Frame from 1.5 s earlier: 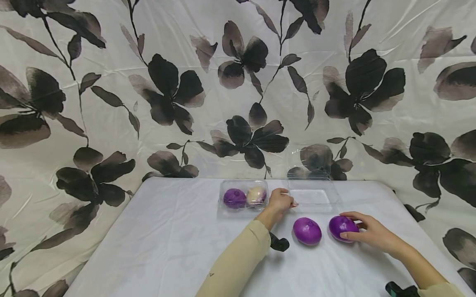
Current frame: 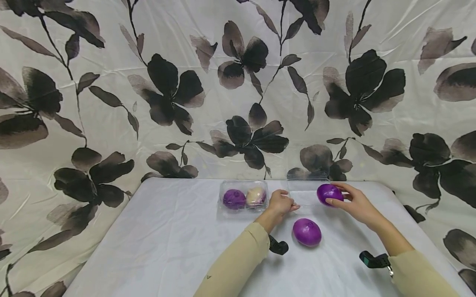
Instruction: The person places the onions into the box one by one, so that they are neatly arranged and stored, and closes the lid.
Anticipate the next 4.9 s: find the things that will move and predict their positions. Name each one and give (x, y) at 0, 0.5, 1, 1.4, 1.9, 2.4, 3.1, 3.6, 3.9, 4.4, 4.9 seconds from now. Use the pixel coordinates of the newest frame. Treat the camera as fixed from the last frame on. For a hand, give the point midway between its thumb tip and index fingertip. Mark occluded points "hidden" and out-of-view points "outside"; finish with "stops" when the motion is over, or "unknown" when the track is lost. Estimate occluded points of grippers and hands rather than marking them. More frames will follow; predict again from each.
dark purple onion: (329, 195) (321, 190) (311, 191) (306, 192) (302, 194) stops
right hand: (320, 190) (312, 186) (301, 187) (296, 187) (293, 190) (290, 191) (297, 190) (305, 191) (308, 193) (308, 201) (307, 214)

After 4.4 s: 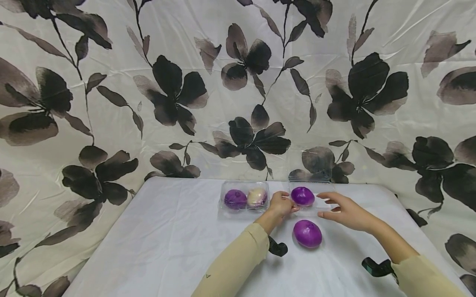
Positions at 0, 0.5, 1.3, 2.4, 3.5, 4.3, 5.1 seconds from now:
purple onion: (307, 234) (307, 234) (307, 234) (308, 234) (323, 216) (331, 200) (327, 193)
right hand: (309, 202) (307, 215) (300, 227) (298, 229) (313, 213) (321, 197) (317, 191)

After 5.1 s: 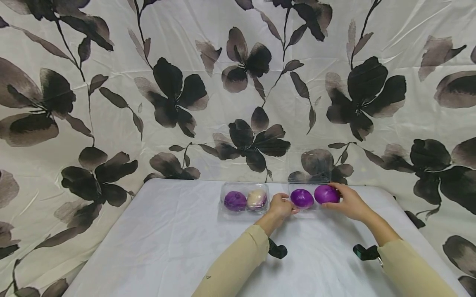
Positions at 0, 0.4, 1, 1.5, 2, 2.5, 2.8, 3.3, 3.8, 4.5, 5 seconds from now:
right hand: (316, 193) (314, 194) (311, 196) (312, 193) (320, 170) (322, 164) (324, 164) (333, 167) (333, 184) (332, 199) (331, 203)

